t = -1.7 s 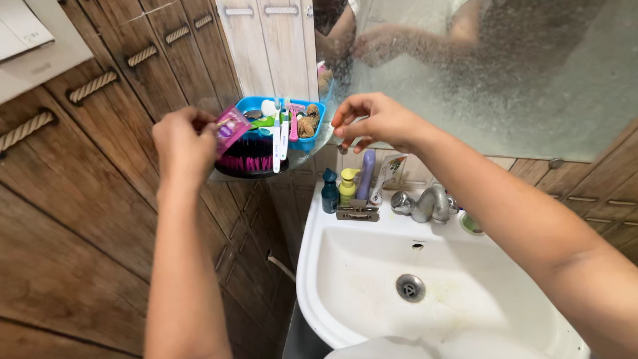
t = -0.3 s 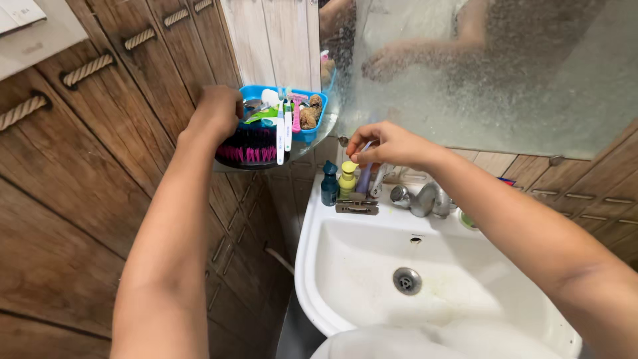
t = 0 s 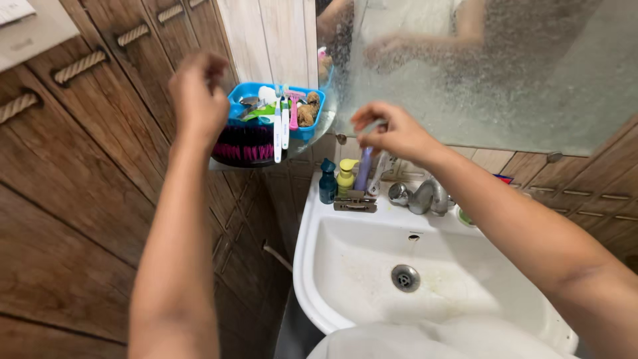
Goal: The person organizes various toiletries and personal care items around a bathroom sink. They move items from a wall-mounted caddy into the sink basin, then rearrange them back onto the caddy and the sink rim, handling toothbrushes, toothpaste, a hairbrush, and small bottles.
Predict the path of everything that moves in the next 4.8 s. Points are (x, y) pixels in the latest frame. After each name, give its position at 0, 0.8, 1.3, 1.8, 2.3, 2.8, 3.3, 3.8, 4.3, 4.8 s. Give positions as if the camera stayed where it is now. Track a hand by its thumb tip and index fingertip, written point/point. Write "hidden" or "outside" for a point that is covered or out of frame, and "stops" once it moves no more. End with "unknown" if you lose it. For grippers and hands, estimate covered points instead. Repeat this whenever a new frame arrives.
teal pump bottle: (327, 182) (327, 182) (343, 173) (342, 191) (439, 286) stops
yellow pump bottle: (345, 177) (345, 177) (345, 177) (345, 177) (345, 177) (346, 173) (358, 178) (375, 223) (399, 266) (417, 273)
purple bottle: (363, 169) (363, 169) (363, 169) (363, 169) (363, 169) (393, 176) (443, 193) stops
white toothpaste tube: (379, 172) (379, 172) (379, 172) (386, 183) (419, 294) stops
brown rectangular hair clip: (355, 202) (355, 202) (355, 202) (375, 207) (398, 226) (435, 257) (449, 266) stops
left hand: (211, 83)/(222, 67) (361, 272)/(362, 258) (345, 170)/(326, 154) (364, 174)/(360, 175) (344, 213)/(334, 193) (373, 193)/(353, 178) (368, 187)/(367, 184) (380, 258)/(382, 254) (381, 287)/(386, 287) (414, 245)/(426, 237)
right hand: (364, 140)/(354, 121) (394, 297)/(386, 285) (388, 164)/(394, 136) (373, 176)/(373, 160) (400, 269)/(391, 245) (417, 244)/(410, 224) (423, 245)/(415, 228) (425, 257)/(416, 245) (444, 192)/(447, 171) (468, 223)/(459, 203)

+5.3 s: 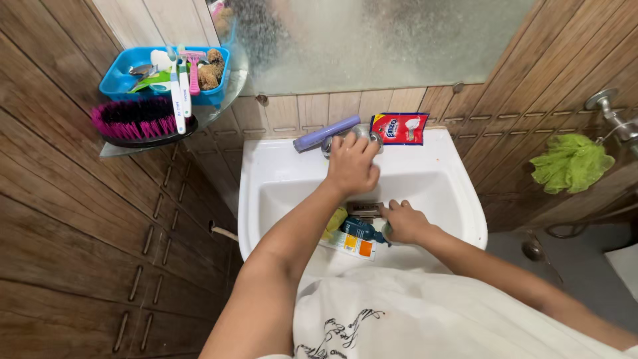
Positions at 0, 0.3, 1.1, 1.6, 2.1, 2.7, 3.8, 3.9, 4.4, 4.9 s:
small clear jar with green contents: (390, 230) (394, 217) (394, 217) (393, 215) (400, 197) (401, 216) stops
left hand: (372, 167)/(376, 150) (393, 133)/(391, 96) (345, 128)/(352, 120) (329, 138)/(335, 132) (333, 144)/(337, 138) (336, 140)/(340, 135) (337, 142)/(339, 139) (336, 142)/(338, 139) (334, 147)/(335, 143) (325, 144)/(328, 142)
right hand: (388, 231)/(380, 207) (398, 157)/(406, 137) (399, 176)/(393, 155) (390, 217)/(395, 202) (408, 207)/(402, 198) (407, 149)/(414, 141) (388, 154)/(385, 131) (388, 156)/(387, 137) (393, 154)/(403, 140) (400, 126)/(429, 113)

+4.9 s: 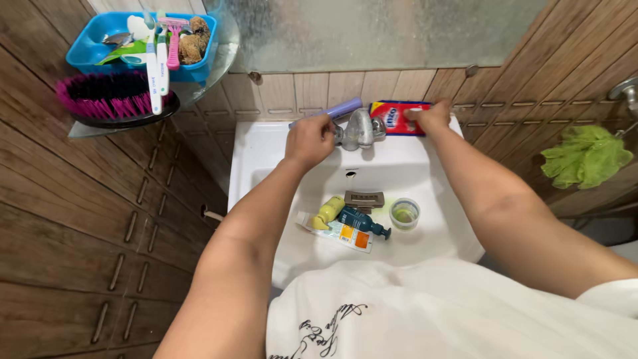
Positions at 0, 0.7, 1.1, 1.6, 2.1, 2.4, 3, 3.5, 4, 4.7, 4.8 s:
blue plastic tray: (143, 47) (143, 47) (143, 47) (143, 47) (143, 47) (143, 47) (143, 47) (156, 47) (157, 41) (297, 119) (324, 154)
pink and black hairbrush: (117, 99) (117, 99) (117, 99) (117, 99) (117, 99) (117, 99) (117, 99) (119, 87) (115, 85) (309, 218) (380, 226)
purple bottle: (329, 113) (329, 113) (334, 110) (323, 107) (309, 188) (324, 214) (361, 242) stops
red detergent packet: (402, 118) (412, 169) (348, 235) stops
blue and white toothbrush: (153, 69) (153, 69) (153, 69) (153, 69) (153, 69) (153, 69) (153, 69) (150, 49) (151, 51) (303, 142) (324, 182)
green and white toothbrush: (162, 57) (162, 57) (162, 57) (162, 57) (162, 57) (162, 57) (162, 57) (181, 62) (182, 55) (317, 149) (332, 176)
pink razor: (173, 45) (173, 45) (173, 45) (173, 45) (173, 45) (173, 45) (173, 45) (185, 45) (183, 43) (320, 140) (339, 172)
green sachet: (127, 52) (127, 52) (127, 52) (127, 52) (127, 52) (127, 52) (127, 52) (160, 46) (176, 37) (315, 123) (328, 159)
brown fibrous scrubber: (193, 42) (193, 42) (193, 42) (193, 42) (193, 42) (193, 42) (193, 42) (206, 44) (205, 41) (338, 139) (355, 171)
left hand: (327, 130)/(330, 129) (330, 116)/(329, 103) (331, 113)/(315, 107) (304, 108)/(301, 118) (290, 173)/(291, 185) (297, 177)/(289, 187) (130, 38)/(116, 42) (173, 72)/(122, 59) (177, 62)/(139, 46) (329, 159)/(306, 138) (341, 187)/(323, 168)
right hand: (407, 113)/(439, 101) (429, 169)/(425, 161) (392, 103)/(399, 95) (342, 89)/(355, 92) (342, 198)/(339, 175) (345, 198)/(342, 185) (252, 98)/(228, 40) (235, 97)/(225, 54) (210, 75)/(206, 37) (339, 178)/(341, 158) (354, 200)/(358, 188)

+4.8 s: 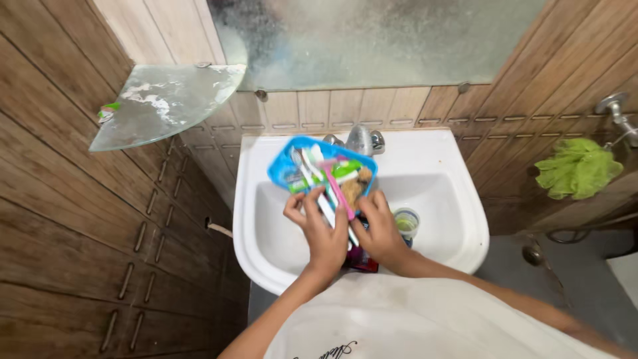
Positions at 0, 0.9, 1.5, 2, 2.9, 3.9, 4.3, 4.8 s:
blue plastic tray: (322, 172) (332, 222) (331, 220) (327, 220) (331, 230) (284, 116) (221, 71) (170, 73)
blue and white toothbrush: (322, 199) (325, 246) (316, 259) stops
green and white toothbrush: (330, 193) (324, 231) (323, 231) (320, 230) (326, 222) stops
pink razor: (337, 189) (332, 216) (330, 213) (328, 212) (312, 204) stops
green sachet: (326, 177) (332, 215) (323, 219) (322, 219) (323, 226) (270, 109) (212, 64) (168, 70)
brown fibrous scrubber: (354, 188) (349, 223) (349, 221) (347, 219) (353, 221) (322, 112) (258, 69) (205, 68)
pink sachet: hidden hidden hidden hidden hidden (236, 106) (185, 68) (145, 85)
left hand: (339, 205)/(321, 186) (332, 230)/(317, 221) (320, 199)/(309, 207) (311, 214)/(291, 217) (299, 222)/(290, 233) (205, 124)/(207, 124) (161, 97)/(159, 90) (118, 90)/(116, 86)
right hand: (352, 218)/(357, 206) (368, 252)/(361, 241) (359, 222)/(348, 214) (355, 215)/(370, 204) (368, 223)/(369, 229) (340, 121)/(339, 109) (276, 74)/(283, 62) (225, 73)/(235, 61)

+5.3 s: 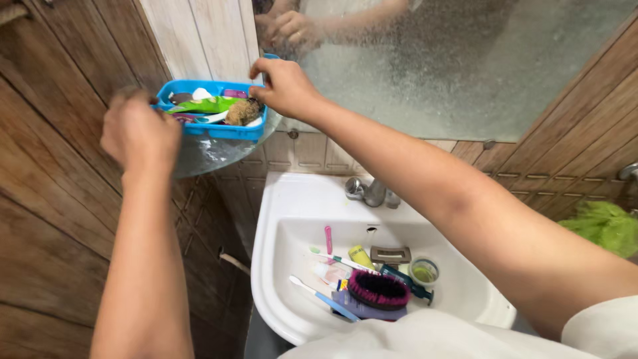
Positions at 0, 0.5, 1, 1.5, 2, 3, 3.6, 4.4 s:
blue plastic tray: (211, 110) (197, 128) stops
green sachet: (206, 106) (221, 102) (217, 86) (231, 105) (222, 116) (232, 136) (231, 127) (229, 114)
brown fibrous scrubber: (244, 111) (240, 121) (240, 121) (240, 121) (236, 127) (157, 121) (149, 132) (137, 134)
pink sachet: (183, 117) hidden hidden hidden hidden (167, 140) (167, 140) hidden
left hand: (161, 108)/(150, 99) (211, 108)/(205, 97) (206, 113)/(200, 96) (229, 126)/(217, 111) (215, 133)/(197, 123) (244, 150)/(217, 135) (263, 162)/(226, 136) (256, 143)/(207, 124)
right hand: (254, 93)/(255, 77) (231, 118)/(214, 98) (269, 80)/(252, 71) (261, 103)/(246, 97) (250, 134)/(238, 121) (180, 108)/(162, 97) (158, 117)/(162, 103) (247, 132)/(263, 113)

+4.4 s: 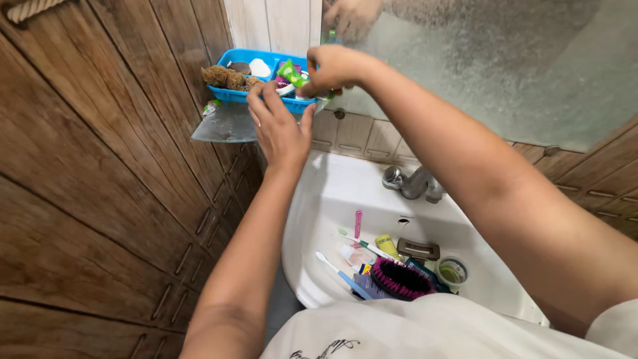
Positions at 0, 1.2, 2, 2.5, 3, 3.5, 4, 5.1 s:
green sachet: (292, 75) (277, 82) (274, 80) (283, 74) (284, 74) hidden hidden hidden
white cotton swab: hidden (322, 73) (352, 79) (343, 89) (342, 96) (343, 100) (344, 104) hidden
left hand: (313, 107)/(272, 82) (286, 83)/(261, 73) (286, 93)/(259, 84) (288, 92)/(272, 81) (302, 89)/(285, 78) (286, 84)/(274, 76) (283, 77)/(274, 69) (293, 69)/(273, 68)
right hand: (305, 96)/(322, 79) (316, 55)/(318, 63) (349, 83)/(350, 81) (336, 97)/(334, 95) (338, 105)/(334, 103) (339, 109)/(336, 108) (339, 114)/(335, 113) (335, 106)/(336, 99)

